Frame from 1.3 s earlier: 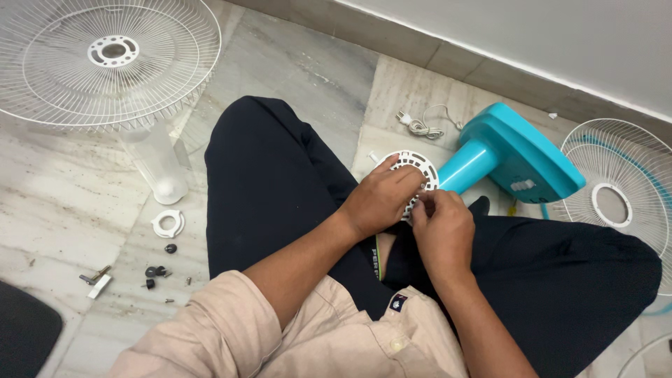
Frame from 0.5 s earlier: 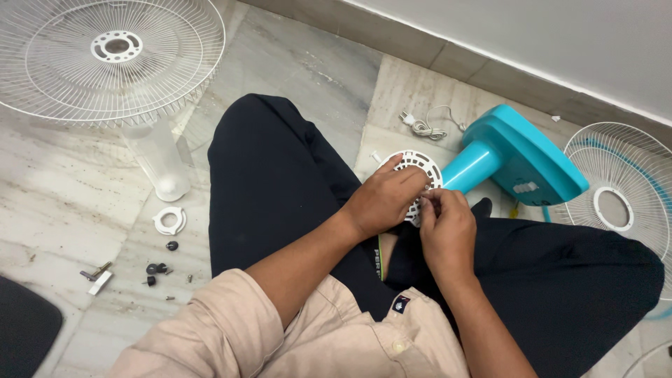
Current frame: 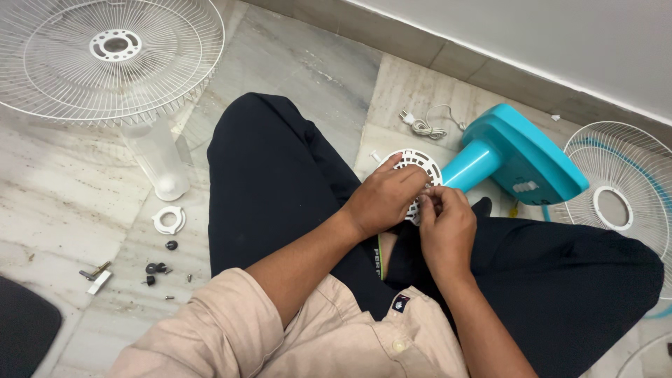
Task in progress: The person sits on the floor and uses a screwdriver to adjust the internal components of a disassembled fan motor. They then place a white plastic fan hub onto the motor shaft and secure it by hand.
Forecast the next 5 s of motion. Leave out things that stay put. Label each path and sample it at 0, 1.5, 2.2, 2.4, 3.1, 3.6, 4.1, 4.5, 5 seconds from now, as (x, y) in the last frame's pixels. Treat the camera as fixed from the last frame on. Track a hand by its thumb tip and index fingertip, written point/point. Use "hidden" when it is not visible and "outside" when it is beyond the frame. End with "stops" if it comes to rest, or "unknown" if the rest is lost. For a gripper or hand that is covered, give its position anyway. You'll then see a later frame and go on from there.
left hand: (419, 194)/(424, 183) (416, 193)/(421, 182) (417, 199)/(418, 182) (415, 188)/(420, 181) (414, 185)/(418, 178) (415, 182)/(417, 178) (415, 182)/(416, 176) (414, 181)/(416, 176) (413, 178)/(415, 169)
right hand: (423, 197)/(427, 193) (416, 198)/(423, 191) (412, 208)/(431, 184) (420, 204)/(425, 187) (416, 200)/(417, 189) (414, 199)/(420, 192) (417, 197)/(421, 193) (414, 197)/(419, 190) (513, 206)/(516, 201)

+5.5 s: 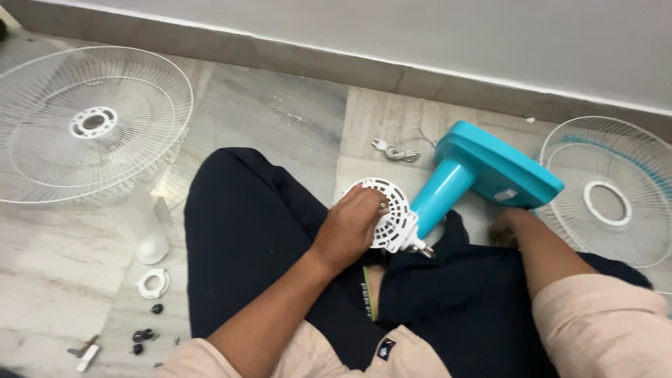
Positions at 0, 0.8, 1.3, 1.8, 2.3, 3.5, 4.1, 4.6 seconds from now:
yellow-handled screwdriver: (477, 215) (455, 195) (449, 188) (447, 217) (430, 207) (413, 213) (407, 212) (413, 208)
right hand: (486, 230)/(498, 226) (448, 199)/(447, 183) (444, 210)/(452, 182) (434, 208)/(440, 191) (413, 213)/(413, 204) (398, 218)/(394, 206) (393, 218)/(395, 206) (391, 216)/(405, 199)

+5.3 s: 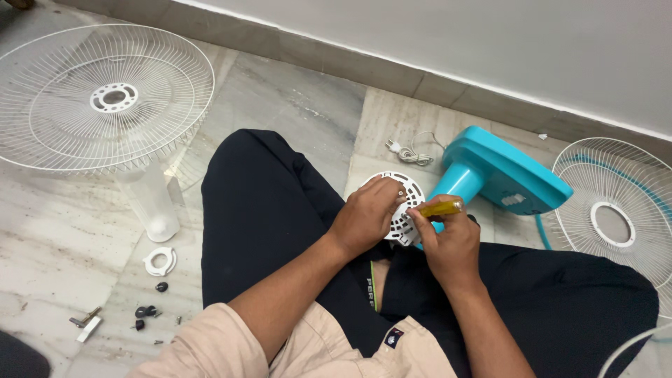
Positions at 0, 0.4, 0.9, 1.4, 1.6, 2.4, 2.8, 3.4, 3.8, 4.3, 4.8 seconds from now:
yellow-handled screwdriver: (436, 209) (430, 215) (436, 204) (423, 207) (425, 193) (440, 205) (437, 206) (441, 207) (432, 204) (432, 205) (423, 202)

